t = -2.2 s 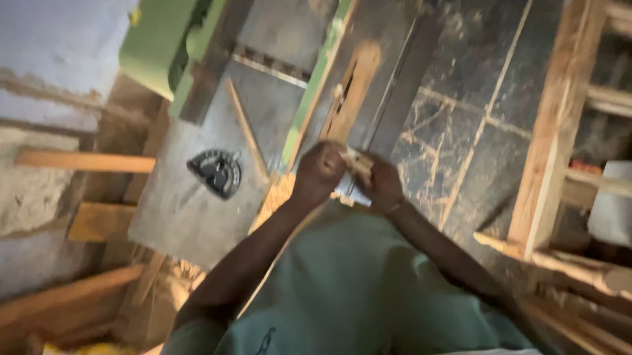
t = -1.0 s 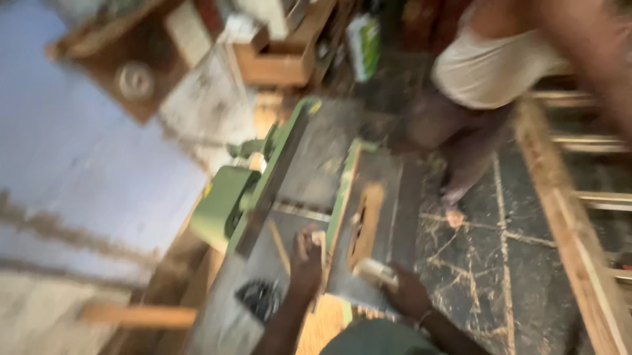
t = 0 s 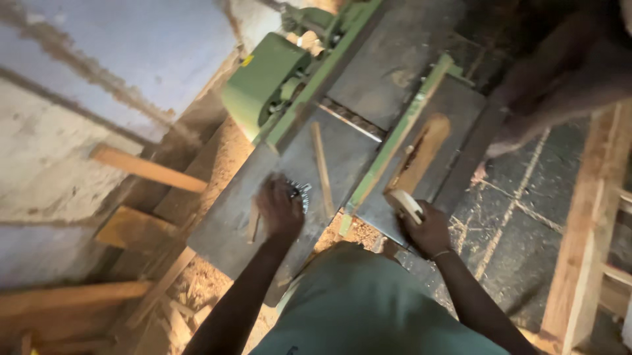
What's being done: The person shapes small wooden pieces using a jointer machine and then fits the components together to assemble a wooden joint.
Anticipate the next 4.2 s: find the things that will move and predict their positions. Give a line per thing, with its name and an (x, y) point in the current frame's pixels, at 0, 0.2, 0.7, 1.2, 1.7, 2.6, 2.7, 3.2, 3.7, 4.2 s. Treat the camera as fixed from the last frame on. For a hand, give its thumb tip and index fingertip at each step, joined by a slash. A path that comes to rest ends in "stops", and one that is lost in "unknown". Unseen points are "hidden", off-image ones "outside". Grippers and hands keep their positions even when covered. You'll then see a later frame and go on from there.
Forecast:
rounded wooden block with square hole: (406, 205) (411, 201) (429, 190) (410, 189) (394, 186) (489, 171) (495, 172) (501, 167) (489, 155) (488, 156)
long wooden stick: (322, 169) (322, 169) (324, 159) (347, 186) (329, 187) (403, 184) (408, 194) (423, 172) (426, 147) (395, 132)
left hand: (299, 197)/(284, 171) (349, 226)/(340, 195) (342, 212)/(340, 197) (331, 205)/(339, 190) (329, 185)/(320, 172) (393, 184)/(397, 187) (399, 186)/(403, 192) (414, 176)/(409, 185) (413, 166)/(413, 142) (381, 121)/(409, 141)
right hand: (400, 212)/(409, 202) (405, 208)/(410, 199) (461, 180)/(436, 171) (423, 185)/(411, 181) (405, 178)/(392, 170) (466, 169)/(437, 152) (472, 167)/(445, 153) (463, 159)/(440, 172) (457, 141)/(432, 155) (476, 143)/(437, 134)

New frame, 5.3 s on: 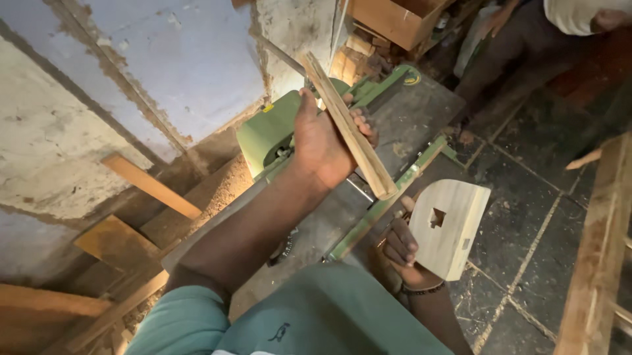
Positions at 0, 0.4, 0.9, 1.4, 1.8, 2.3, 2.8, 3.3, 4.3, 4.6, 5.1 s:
rounded wooden block with square hole: (447, 227) (451, 220) (450, 221) (459, 218) (462, 225) (465, 215) (489, 197) (517, 176) stops
long wooden stick: (348, 126) (359, 129) (371, 132) (405, 193) (399, 195) (403, 179) (433, 149) (586, 96) stops
left hand: (300, 87)/(348, 99) (348, 95)/(355, 108) (376, 141)/(387, 134) (378, 231)/(373, 209) (375, 227)/(373, 215) (382, 215)/(375, 199) (405, 185)/(396, 173) (391, 223)/(409, 213) (368, 281)/(374, 277) (375, 283)/(384, 279) (389, 288)/(397, 283)
right hand: (437, 215)/(403, 202) (444, 211)/(408, 196) (447, 208)/(412, 190) (444, 211)/(417, 201) (493, 219)/(462, 211) (474, 206)/(444, 203) (481, 193)/(454, 195) (462, 203)/(442, 192) (393, 262)/(390, 255) (394, 265)/(394, 255) (398, 263)/(393, 255)

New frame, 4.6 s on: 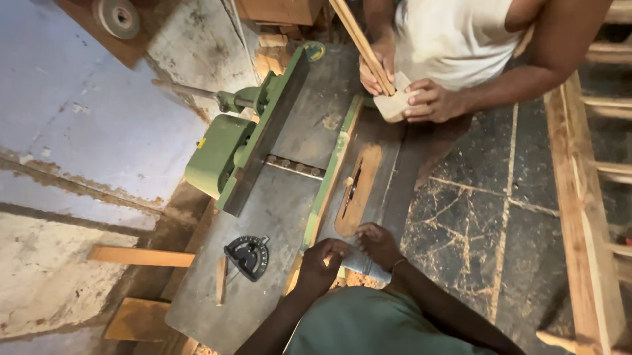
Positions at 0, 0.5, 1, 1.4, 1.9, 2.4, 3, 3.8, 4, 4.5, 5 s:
small wooden wedge: (221, 280) (221, 280) (221, 280) (221, 280) (221, 280) (221, 280) (221, 280) (221, 280) (212, 277) (189, 269) (324, 256)
left hand: (338, 254)/(346, 247) (352, 254)/(358, 246) (335, 262)/(339, 262) (326, 272)/(331, 269) (319, 273)/(325, 270) (336, 256)/(338, 256) (351, 246)/(356, 242) (257, 241)/(260, 240) (218, 248)/(208, 240) (200, 263)/(180, 253) (320, 264)/(325, 249)
right hand: (347, 231)/(346, 222) (349, 228)/(344, 224) (342, 222)/(341, 223) (335, 222)/(334, 222) (340, 222)/(341, 222) (342, 217)/(342, 219) (350, 226)/(346, 224) (333, 218)/(331, 220) (339, 216)/(334, 228) (347, 221)/(344, 222) (422, 149)/(474, 141)

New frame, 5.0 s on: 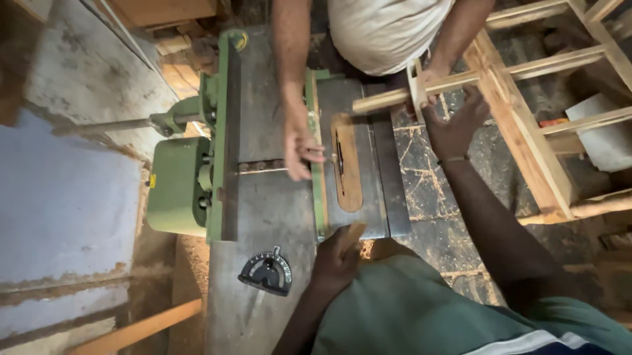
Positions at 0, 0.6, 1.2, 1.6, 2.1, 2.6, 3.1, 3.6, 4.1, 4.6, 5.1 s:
rounded wooden block with square hole: (417, 91) (407, 84) (461, 121) (437, 144) (437, 207) (308, 237) (298, 229) (309, 214) (296, 214) (290, 227) (325, 222)
long wooden stick: (417, 92) (418, 84) (456, 142) (396, 197) (346, 265) (341, 217) (325, 209) (312, 199) (291, 200) (280, 215) (328, 217)
small wooden wedge: (351, 238) (358, 210) (319, 180) (298, 228) (255, 295) (252, 246) (287, 245) (316, 244) (311, 240) (306, 236) (300, 231)
left hand: (355, 245)/(351, 230) (371, 220)/(353, 205) (340, 185)/(324, 169) (328, 236)/(316, 223) (279, 284)/(267, 291) (272, 239)/(266, 231) (292, 238)/(286, 219) (332, 242)/(322, 223) (310, 231)/(312, 209) (295, 240)/(301, 211) (308, 241)/(292, 224)
right hand: (414, 95)/(467, 68) (391, 91)/(407, 48) (453, 144)/(475, 116) (442, 161)/(434, 135) (401, 170)/(394, 127) (336, 245)/(316, 227) (327, 248)/(307, 227) (324, 234)/(314, 171) (314, 257)/(296, 223) (312, 262)/(305, 191) (335, 201)/(308, 218)

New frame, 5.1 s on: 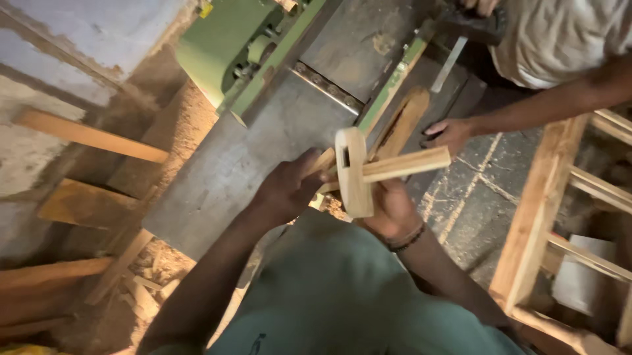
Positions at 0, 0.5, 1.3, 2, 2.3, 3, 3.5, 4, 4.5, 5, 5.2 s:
rounded wooden block with square hole: (354, 173) (380, 161) (479, 107) (526, 141) (545, 142) (508, 144) (488, 150) (464, 141) (452, 120) (456, 108) (448, 111)
long wooden stick: (375, 171) (372, 172) (410, 133) (416, 153) (428, 151) (421, 142) (412, 151) (403, 144) (392, 141) (404, 143) (396, 149)
small wooden wedge: (322, 163) (315, 164) (325, 101) (410, 159) (448, 157) (416, 137) (427, 150) (420, 149) (387, 146) (358, 131) (348, 120)
left hand: (326, 177)/(321, 151) (322, 175)/(322, 154) (332, 110)/(331, 98) (419, 169)/(414, 143) (443, 160)/(446, 139) (420, 138)/(406, 118) (446, 160)/(440, 134) (405, 156)/(420, 136) (375, 150)/(379, 138) (339, 124)/(387, 130) (330, 112)/(385, 125)
right hand: (381, 161)/(340, 157) (393, 156)/(356, 145) (447, 130)/(414, 112) (482, 168)/(463, 126) (485, 169)/(457, 132) (469, 157)/(448, 133) (462, 162)/(446, 136) (461, 159)/(446, 134) (441, 146)/(428, 117) (428, 140)/(416, 122) (411, 142)/(407, 124)

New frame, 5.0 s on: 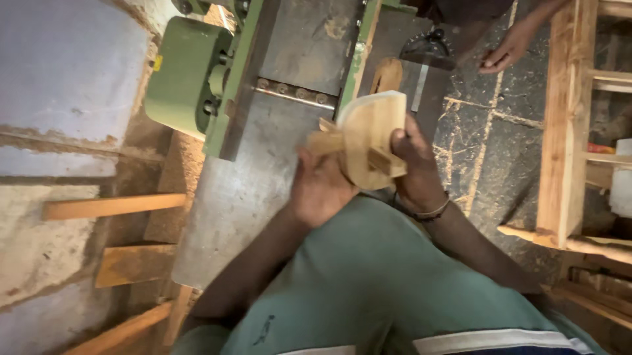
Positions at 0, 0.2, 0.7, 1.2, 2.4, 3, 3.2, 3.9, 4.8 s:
rounded wooden block with square hole: (372, 138) (363, 146) (375, 146) (372, 149) outside stops
long wooden stick: (365, 151) (360, 157) (366, 163) (365, 162) outside stops
small wooden wedge: (325, 143) (312, 136) (315, 142) (318, 145) hidden hidden hidden hidden hidden
left hand: (300, 148)/(355, 130) (288, 138)/(350, 127) (306, 147)/(354, 135) (305, 142)/(347, 122) (341, 150)/(353, 147) (348, 166)/(357, 165) (357, 178)/(367, 179) (328, 194)/(340, 191) (328, 189)/(339, 187)
right hand: (397, 130)/(383, 111) (382, 136)/(374, 117) (387, 140)/(378, 118) (387, 138)/(373, 119) (399, 123)/(378, 128) (359, 161)/(352, 157) (361, 173)/(355, 163) (352, 177)/(351, 169) (351, 175)/(351, 166)

